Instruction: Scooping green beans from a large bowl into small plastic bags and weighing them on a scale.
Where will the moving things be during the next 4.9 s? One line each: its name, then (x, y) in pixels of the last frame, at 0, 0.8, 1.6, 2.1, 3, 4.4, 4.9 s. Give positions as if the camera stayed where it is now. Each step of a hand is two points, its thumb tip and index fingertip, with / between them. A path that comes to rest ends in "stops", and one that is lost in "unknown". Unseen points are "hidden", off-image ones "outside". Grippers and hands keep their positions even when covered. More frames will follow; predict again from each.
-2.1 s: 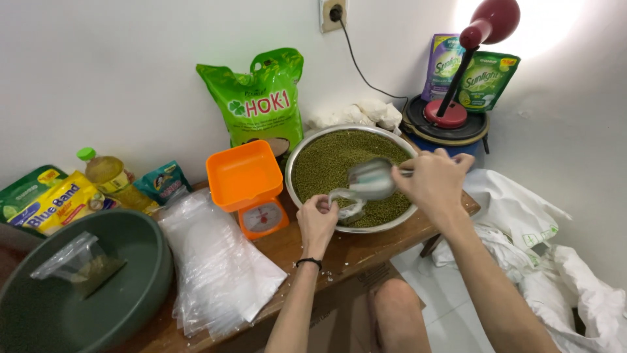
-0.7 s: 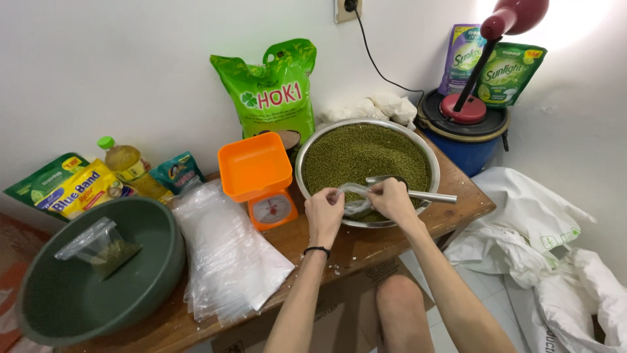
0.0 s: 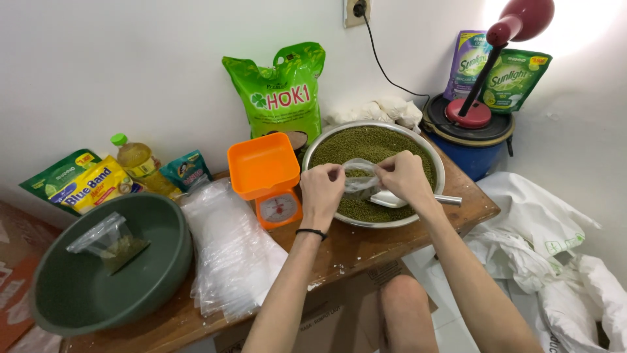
small open plastic bag of green beans: (360, 179) (270, 156) (261, 174) stops
left hand: (340, 170)/(344, 168) (250, 141)/(250, 146) (245, 166)/(244, 168) (229, 174)/(228, 173) (195, 220)/(200, 212) (230, 197)/(233, 192) (239, 171)/(237, 169)
right hand: (376, 172)/(372, 169) (283, 140)/(280, 142) (274, 163)/(274, 162) (292, 158)/(295, 155) (345, 168)/(345, 163) (305, 178)/(306, 174) (281, 160)/(282, 156)

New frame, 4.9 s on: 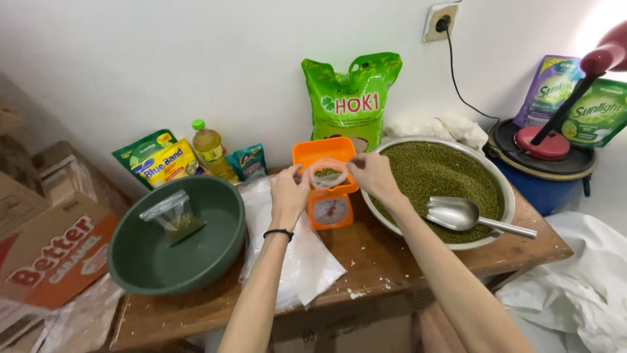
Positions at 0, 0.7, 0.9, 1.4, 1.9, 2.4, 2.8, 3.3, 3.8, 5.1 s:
metal scoop: (464, 216) (464, 216) (464, 216) (464, 216) (464, 216) (461, 216) (462, 217) (481, 213) (465, 214) (488, 208)
small open plastic bag of green beans: (328, 176) (327, 172) (330, 163) (397, 182) (416, 221) (419, 220) stops
left hand: (307, 170)/(304, 168) (310, 165)/(315, 165) (312, 154)/(315, 152) (380, 172)/(380, 168) (403, 209)/(402, 208) (403, 213)/(399, 214) (402, 213)/(399, 222) (403, 212)/(400, 222) (405, 214)/(401, 220) (412, 211)/(404, 207)
right hand: (348, 165)/(348, 161) (341, 165)/(338, 161) (345, 156)/(340, 150) (416, 175)/(410, 168) (430, 217)/(427, 211) (475, 217)/(487, 219) (476, 217)/(486, 223) (498, 204)/(506, 215) (479, 208)/(484, 215) (502, 209)/(504, 215)

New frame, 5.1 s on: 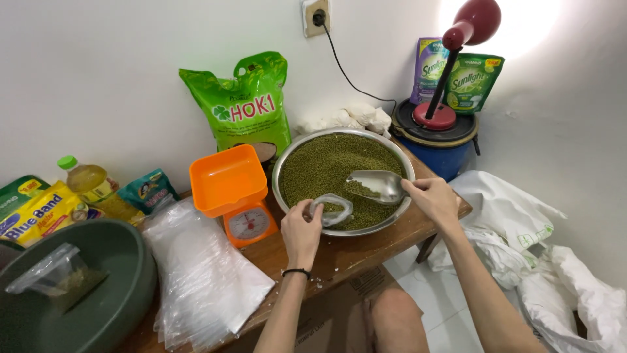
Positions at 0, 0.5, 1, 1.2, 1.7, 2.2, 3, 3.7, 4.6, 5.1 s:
metal scoop: (384, 187) (372, 189) (358, 190) (360, 185) (376, 195) (367, 200) stops
small open plastic bag of green beans: (332, 211) (335, 213) (333, 214) (334, 212) (333, 210) (333, 210) (331, 196) (244, 171) (227, 188) (225, 187)
left hand: (320, 205)/(313, 203) (317, 199)/(318, 198) (320, 201)/(319, 198) (319, 200)/(319, 199) (319, 206)/(316, 208) (321, 207)/(316, 210) (312, 193)/(313, 194) (219, 162)/(222, 166) (206, 183)/(207, 186) (192, 183)/(188, 184)
right hand: (401, 184)/(405, 189) (388, 179)/(392, 184) (375, 175)/(381, 178) (376, 173)/(382, 175) (392, 185)/(398, 191) (369, 191)/(369, 190) (348, 188)/(344, 184) (264, 155)/(258, 151) (247, 170)/(244, 169) (243, 170)/(249, 168)

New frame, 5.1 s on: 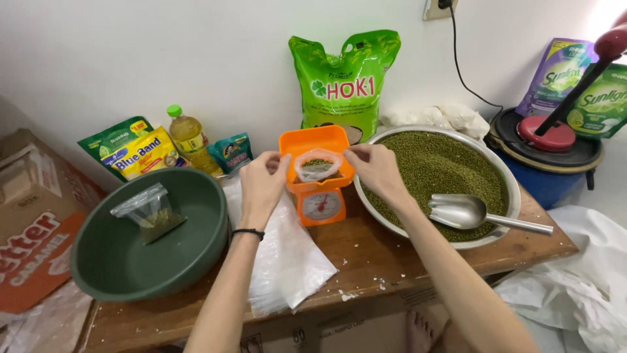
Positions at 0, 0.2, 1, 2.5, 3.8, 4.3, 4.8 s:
small open plastic bag of green beans: (317, 167) (317, 167) (317, 167) (317, 167) (327, 145) (397, 181) (416, 216)
left hand: (289, 156)/(282, 156) (275, 170)/(275, 172) (272, 218)/(274, 211) (286, 169)/(286, 165) (306, 132)/(308, 129) (376, 169)/(378, 168) (398, 203)/(398, 200)
right hand: (342, 152)/(344, 152) (366, 160)/(367, 160) (395, 195)/(391, 187) (345, 156)/(344, 153) (345, 137)/(338, 129) (415, 175)/(409, 169) (433, 210)/(429, 204)

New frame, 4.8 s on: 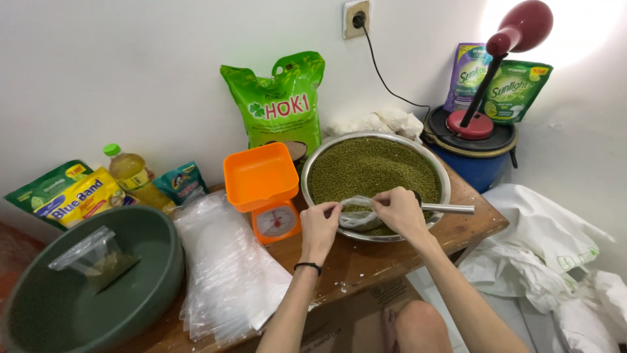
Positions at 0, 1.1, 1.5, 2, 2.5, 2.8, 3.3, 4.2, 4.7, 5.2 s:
metal scoop: (419, 203) (405, 203) (400, 204) (413, 193) (415, 191) (401, 196) (387, 191) (404, 204) (410, 206) (410, 206)
small open plastic bag of green beans: (358, 216) (360, 215) (359, 214) (361, 214) (364, 212) (363, 217) (363, 218) (362, 213) (361, 213) (368, 208)
left hand: (340, 206)/(342, 203) (342, 209)/(342, 218) (343, 209)/(343, 219) (342, 207)/(340, 206) (348, 200)/(347, 199) (349, 200)/(349, 199) (349, 200)/(350, 197) (348, 203)/(343, 205) (346, 206)/(344, 208) (346, 203)/(350, 204)
right hand: (372, 208)/(369, 203) (421, 194)/(425, 203) (412, 197)/(416, 203) (429, 190)/(429, 195) (433, 188)/(436, 193) (418, 186)/(419, 191) (401, 178)/(406, 180) (418, 195)/(424, 201) (373, 204)/(373, 203) (381, 197)/(377, 198)

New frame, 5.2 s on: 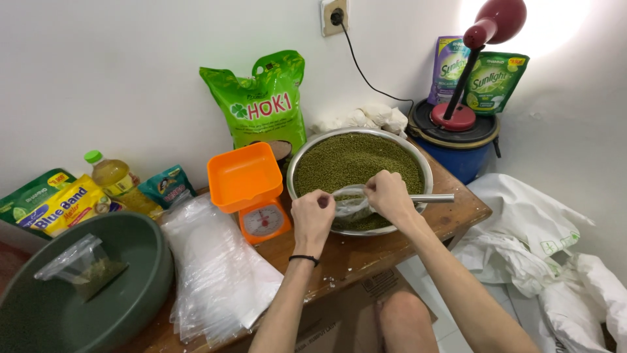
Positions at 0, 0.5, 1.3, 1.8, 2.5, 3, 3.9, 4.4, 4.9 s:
small open plastic bag of green beans: (352, 203) (331, 172) (240, 176) (245, 183) stops
left hand: (329, 199)/(333, 200) (309, 164)/(310, 169) (217, 167)/(218, 172) (224, 176)/(224, 180) (212, 190)/(206, 192) (198, 214)/(197, 213) (214, 217)/(217, 216) (211, 193)/(212, 193) (227, 178)/(225, 183)
right hand: (365, 192)/(361, 193) (349, 159)/(343, 157) (256, 157)/(252, 155) (258, 169)/(256, 166) (279, 170)/(283, 171) (295, 184)/(294, 179) (293, 192)/(290, 186) (275, 178)/(274, 174) (253, 173)/(261, 176)

